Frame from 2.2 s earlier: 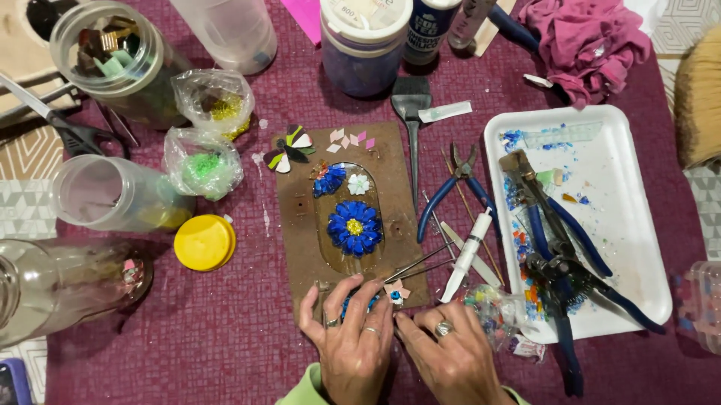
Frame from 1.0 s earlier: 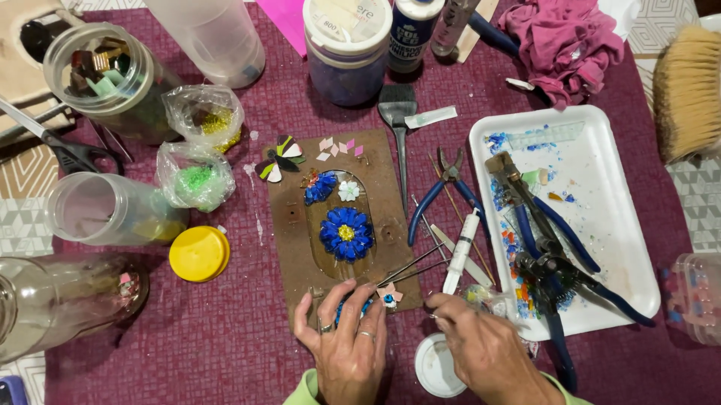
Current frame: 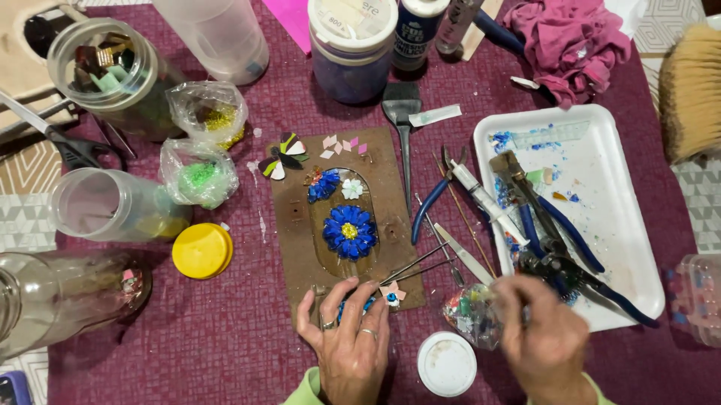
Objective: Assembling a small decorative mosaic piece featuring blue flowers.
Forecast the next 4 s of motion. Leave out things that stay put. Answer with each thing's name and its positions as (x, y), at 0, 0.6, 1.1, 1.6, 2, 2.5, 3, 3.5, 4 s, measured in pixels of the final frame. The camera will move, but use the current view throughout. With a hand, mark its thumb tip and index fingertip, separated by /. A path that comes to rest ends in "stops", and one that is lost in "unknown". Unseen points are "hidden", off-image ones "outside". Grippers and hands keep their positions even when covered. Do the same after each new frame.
right hand: (506, 280)/(522, 277) (418, 331)/(402, 304) (420, 328)/(400, 302) (417, 329)/(398, 299) (415, 327)/(396, 298) (415, 323)/(395, 296) stops

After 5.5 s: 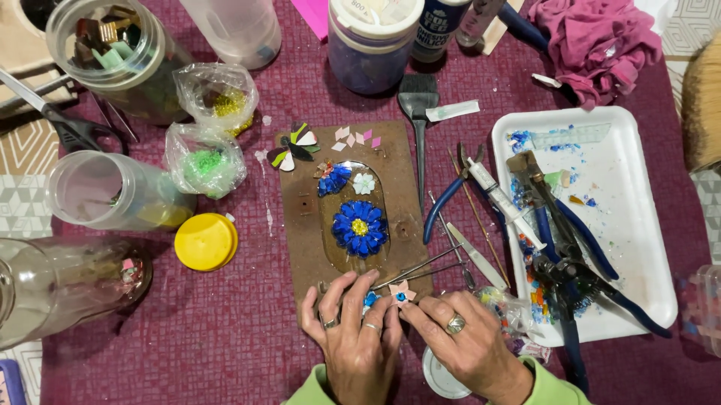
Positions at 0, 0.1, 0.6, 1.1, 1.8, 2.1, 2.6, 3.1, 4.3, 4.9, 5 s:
left hand: (395, 312)/(387, 300) (394, 310)/(386, 298) (394, 309)/(387, 297) (393, 311)/(386, 299) (387, 320)/(380, 310) (401, 341)/(378, 305) (402, 343)/(384, 304) (389, 324)/(376, 303) (406, 344)/(383, 300) stops

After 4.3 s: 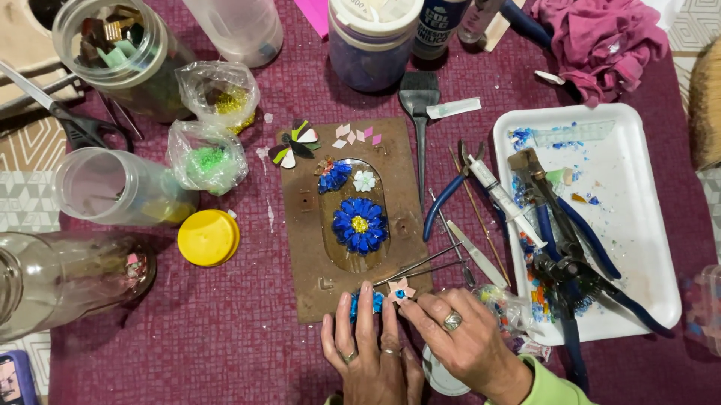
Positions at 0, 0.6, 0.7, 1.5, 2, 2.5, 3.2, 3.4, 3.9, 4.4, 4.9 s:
right hand: (420, 326)/(407, 298) (422, 326)/(404, 298) (422, 326)/(404, 298) (422, 325)/(403, 297) (421, 325)/(407, 299) (420, 321)/(406, 298) (409, 319)/(410, 301) (417, 331)/(436, 314) (456, 298)/(463, 290) (425, 299)/(451, 308) (421, 298)/(446, 305)

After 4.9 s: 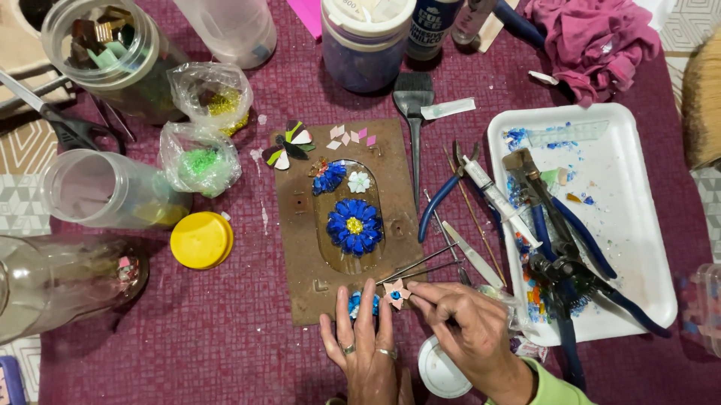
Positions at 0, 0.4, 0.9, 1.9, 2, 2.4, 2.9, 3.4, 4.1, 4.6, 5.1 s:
left hand: (407, 353)/(381, 297) (402, 346)/(383, 299) (411, 357)/(381, 298) (391, 344)/(382, 297) (384, 338)/(382, 296) (388, 341)/(381, 296) (396, 345)/(383, 298) (399, 352)/(382, 298) (405, 354)/(382, 298) (403, 355)/(382, 298) (406, 348)/(381, 298)

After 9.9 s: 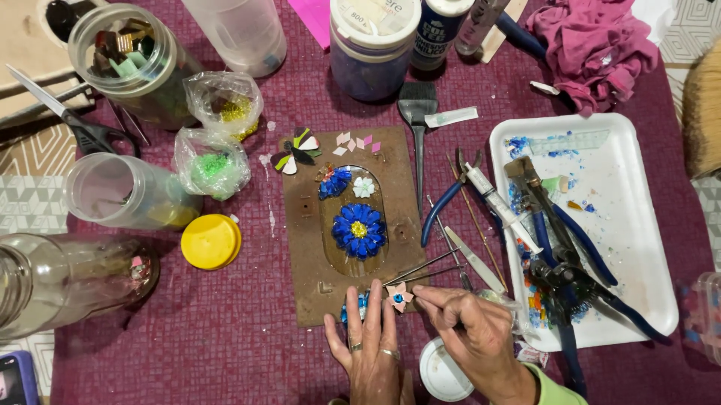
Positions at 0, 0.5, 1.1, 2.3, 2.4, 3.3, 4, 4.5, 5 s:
left hand: (411, 355)/(384, 301) (409, 354)/(384, 301) (411, 350)/(383, 301) (408, 347)/(383, 299) (392, 339)/(384, 300) (405, 351)/(384, 301) (410, 351)/(384, 300) (409, 348)/(384, 300) (402, 354)/(385, 301)

